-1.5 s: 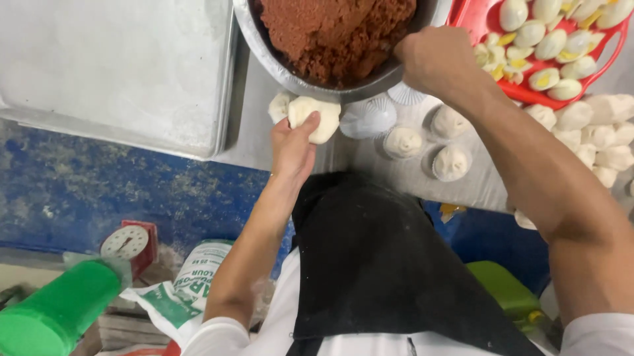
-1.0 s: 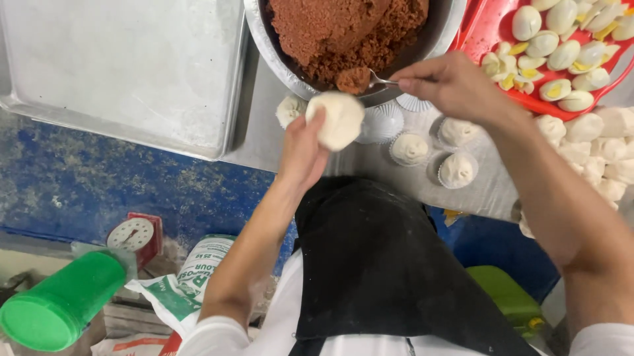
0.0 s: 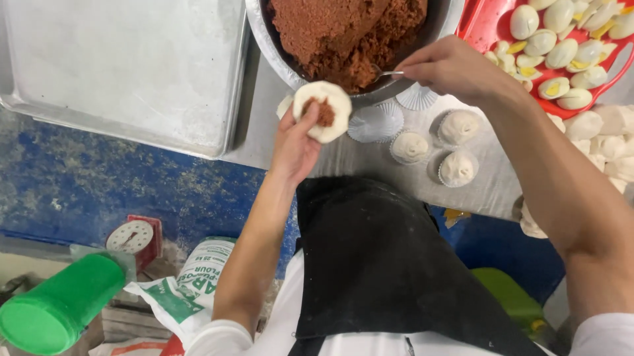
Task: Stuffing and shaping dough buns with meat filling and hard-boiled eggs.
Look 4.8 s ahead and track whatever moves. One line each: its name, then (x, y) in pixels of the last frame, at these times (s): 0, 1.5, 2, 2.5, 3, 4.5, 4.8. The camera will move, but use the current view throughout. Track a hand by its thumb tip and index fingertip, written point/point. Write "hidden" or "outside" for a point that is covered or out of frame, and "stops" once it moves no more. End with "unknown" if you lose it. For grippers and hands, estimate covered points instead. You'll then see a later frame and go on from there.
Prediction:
white dough wrapper / bun: (323, 111) (378, 91) (403, 110) (395, 115) (339, 144) (340, 145) (357, 151)
metal spoon: (380, 72) (420, 90) stops
hard-boiled egg piece: hidden hidden hidden (426, 157) (380, 143) (377, 141) (376, 137)
left hand: (312, 105)/(317, 91) (382, 87)/(379, 68) (408, 106)/(406, 86) (400, 113)/(398, 93) (344, 141)/(342, 126) (340, 140)/(342, 129) (350, 142)/(358, 130)
right hand: (408, 77)/(399, 74) (439, 100)/(448, 72) (531, 26)/(553, 15) (428, 163)/(429, 135) (374, 152)/(379, 134) (379, 143)/(381, 133) (389, 137)/(390, 127)

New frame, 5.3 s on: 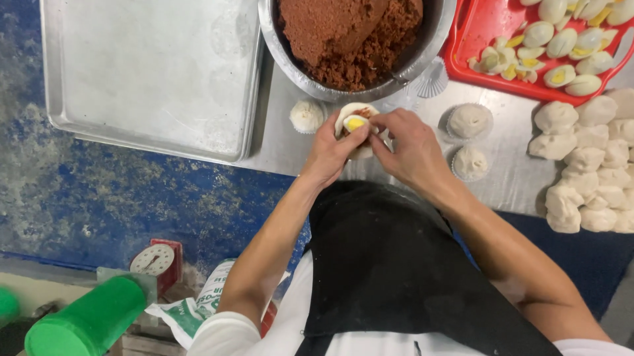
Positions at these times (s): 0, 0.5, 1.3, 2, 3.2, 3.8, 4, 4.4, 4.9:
white dough wrapper / bun: (358, 128) (366, 129) (383, 106) (394, 122) (408, 146) (407, 117) (408, 118) (404, 117) (404, 123)
hard-boiled egg piece: (356, 124) (360, 122) (367, 111) (381, 121) hidden hidden hidden hidden hidden
left hand: (365, 128)/(364, 112) (367, 127)/(374, 108) (377, 111)/(379, 84) (395, 124)/(398, 99) (395, 141)/(429, 114) (394, 121)/(406, 91) (394, 122)/(403, 88) (384, 111)/(398, 94) (386, 140)/(406, 91)
right hand: (370, 138)/(372, 122) (387, 128)/(390, 114) (407, 119)/(414, 102) (423, 131)/(433, 121) (416, 150)/(419, 136) (407, 140)/(418, 114) (407, 138)/(416, 115) (408, 134)/(416, 111) (424, 135)/(422, 115)

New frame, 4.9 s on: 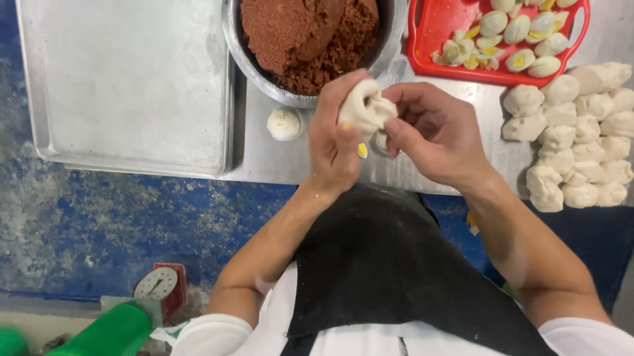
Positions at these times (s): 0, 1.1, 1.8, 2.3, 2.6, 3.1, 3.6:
white dough wrapper / bun: (367, 109) (369, 107) (368, 106) (362, 113) (360, 127) (379, 147) (338, 107)
stack of white paper liners: (369, 95) (369, 95) (369, 95) (369, 95) (369, 95) (369, 95) (394, 98)
left hand: (346, 126)/(364, 78) (332, 87)/(376, 79) (335, 88)/(376, 76) (335, 78)/(376, 89) (342, 76)/(385, 109) (331, 128)/(345, 130) (308, 132)/(324, 132)
right hand: (388, 119)/(385, 100) (386, 117)/(396, 97) (384, 112)/(388, 93) (377, 125)/(376, 110) (370, 135)/(358, 106) (370, 163)/(377, 133) (345, 117)/(341, 98)

